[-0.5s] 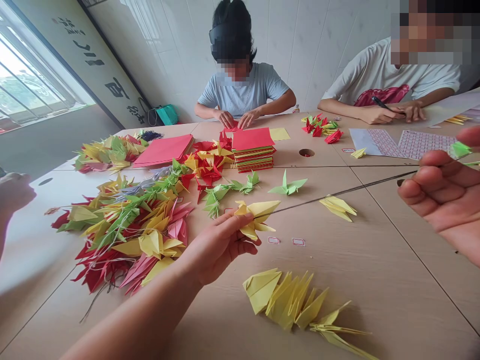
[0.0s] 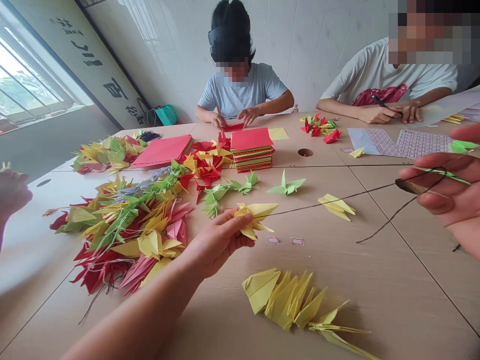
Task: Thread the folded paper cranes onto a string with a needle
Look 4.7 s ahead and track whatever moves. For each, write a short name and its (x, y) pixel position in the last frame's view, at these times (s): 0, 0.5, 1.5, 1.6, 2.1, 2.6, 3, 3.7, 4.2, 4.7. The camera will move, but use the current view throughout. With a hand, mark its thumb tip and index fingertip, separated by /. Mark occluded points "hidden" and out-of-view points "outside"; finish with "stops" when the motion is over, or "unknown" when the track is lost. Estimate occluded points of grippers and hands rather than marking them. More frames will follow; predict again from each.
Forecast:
yellow paper crane: (253, 218) (255, 220) (264, 235) (263, 236) (262, 231) (262, 227) (262, 227) hidden hidden hidden
yellow paper crane: (260, 288) (260, 288) (260, 288) (260, 288) (260, 288) (260, 288) (264, 278) (321, 231) (328, 244) (330, 241)
sewing needle: hidden (476, 144) (463, 219) (458, 223) (452, 229) (412, 242) (390, 246) hidden hidden hidden
dark string: hidden (357, 204) (362, 246) (363, 251) (355, 254) (352, 261) (344, 267) hidden hidden hidden
left hand: (253, 214)/(257, 216) (249, 236)/(263, 220) (234, 237)/(241, 236) (235, 240)/(241, 232) (264, 238)/(264, 237) (261, 274)/(258, 258) (250, 276)/(249, 283) (309, 218)/(312, 246) (334, 253)/(303, 248) (331, 250)/(307, 228)

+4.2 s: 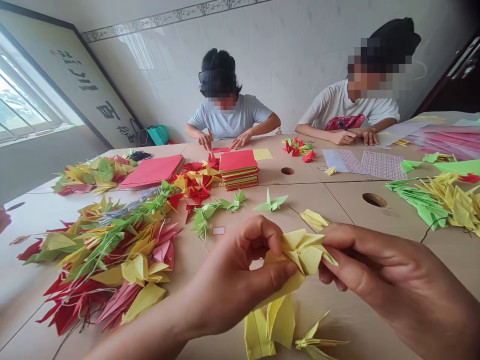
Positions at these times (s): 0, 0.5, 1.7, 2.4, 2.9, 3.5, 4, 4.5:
yellow paper crane: (296, 257) (297, 254) (279, 261) (247, 236) (282, 272) (290, 262) (279, 244) (275, 240)
left hand: (300, 264)/(276, 261) (296, 262)/(279, 243) (288, 263)/(298, 235) (252, 243)/(274, 197) (283, 279)/(303, 231) (301, 271)/(321, 240) (299, 255)/(299, 225) (284, 253)/(297, 228)
right hand: (316, 252)/(313, 269) (316, 246)/(309, 258) (314, 233)/(304, 244) unknown

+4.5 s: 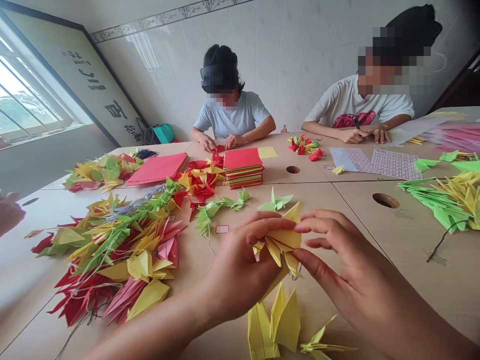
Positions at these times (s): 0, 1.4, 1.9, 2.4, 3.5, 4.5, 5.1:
yellow paper crane: (280, 240) (271, 244) (267, 243) (286, 236) hidden hidden hidden
yellow paper crane: (262, 333) (262, 333) (262, 333) (262, 333) (297, 241) (319, 265) (267, 231)
dark string: hidden hidden hidden (342, 261) (316, 276) hidden (313, 269)
left hand: (290, 254)/(303, 229) (273, 245)/(279, 234) (263, 243)/(275, 233) (274, 242)/(272, 234) (270, 250)/(286, 261) (306, 285)/(312, 269) (268, 250)/(276, 200)

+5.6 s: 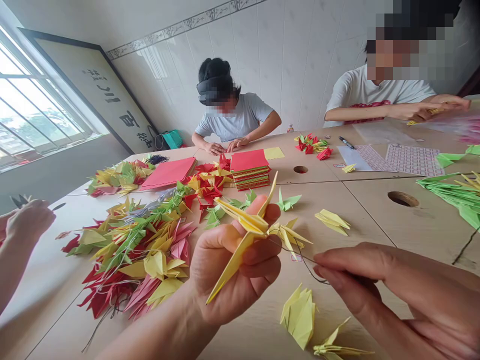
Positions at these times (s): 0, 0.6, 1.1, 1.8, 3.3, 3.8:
yellow paper crane: (253, 226) (258, 230) (260, 230) (298, 260) (290, 249) (288, 236)
left hand: (250, 244)/(259, 188) (255, 243)/(269, 201) (257, 248)/(271, 196) (291, 275)/(309, 234) (284, 258)/(299, 224) (291, 236)/(306, 222)
right hand: (324, 274)/(316, 265) (325, 277)/(315, 268) (324, 285)/(313, 268) (305, 253)/(301, 262) (309, 244)/(301, 253) (306, 241)/(317, 237)

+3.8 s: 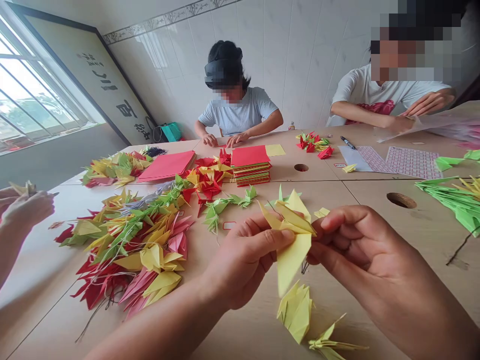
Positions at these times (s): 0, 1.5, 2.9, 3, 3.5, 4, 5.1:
yellow paper crane: (294, 232) (299, 224) (312, 269) (313, 268) (298, 252) (302, 244) (306, 251)
yellow paper crane: (295, 311) (295, 311) (295, 311) (295, 311) (295, 311) (295, 311) (318, 271)
sewing needle: hidden hidden hidden hidden (405, 190) outside (411, 226)
dark string: (305, 267) (304, 261) hidden hidden (346, 236) (391, 263) (370, 272)
left hand: (295, 233)/(312, 219) (300, 228)/(314, 218) (318, 266)/(314, 270) (316, 270)/(303, 277) (286, 258)/(292, 265) (296, 258)/(305, 232) (308, 273)/(302, 280)
right hand: (311, 238)/(322, 234) (311, 232)/(309, 257) (328, 239)/(315, 233) (320, 239)/(322, 251) (401, 168)/(410, 179) (479, 232)/(474, 231) (409, 241)/(400, 231)

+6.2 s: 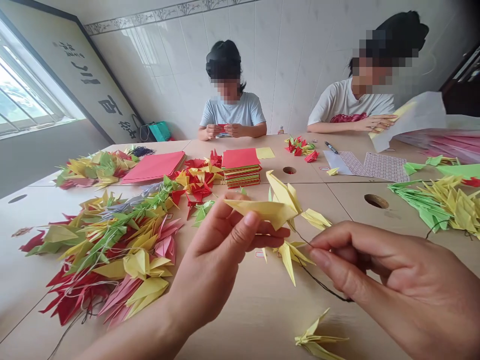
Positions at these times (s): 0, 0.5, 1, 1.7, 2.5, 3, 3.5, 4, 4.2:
yellow paper crane: (273, 208) (292, 218) (294, 217) (265, 218) (292, 261) (291, 256) hidden (302, 262) (304, 268)
sewing needle: (302, 238) (312, 236) (303, 240) (290, 247) hidden hidden hidden hidden hidden
dark string: (326, 288) (330, 281) (323, 265) (313, 282) hidden hidden hidden hidden hidden
left hand: (255, 213)/(266, 208) (268, 261)/(288, 249) (271, 269)/(297, 264) (271, 219)/(274, 225) (303, 345)/(295, 286) (293, 280)/(313, 254) (324, 297)/(323, 260) (319, 300)/(318, 301) (301, 271)/(322, 285)
right hand: (307, 259)/(304, 263) (320, 247)/(318, 253) (315, 233)/(313, 237) (304, 256)/(291, 259) (303, 255)/(296, 253) (308, 250)/(295, 256) unknown

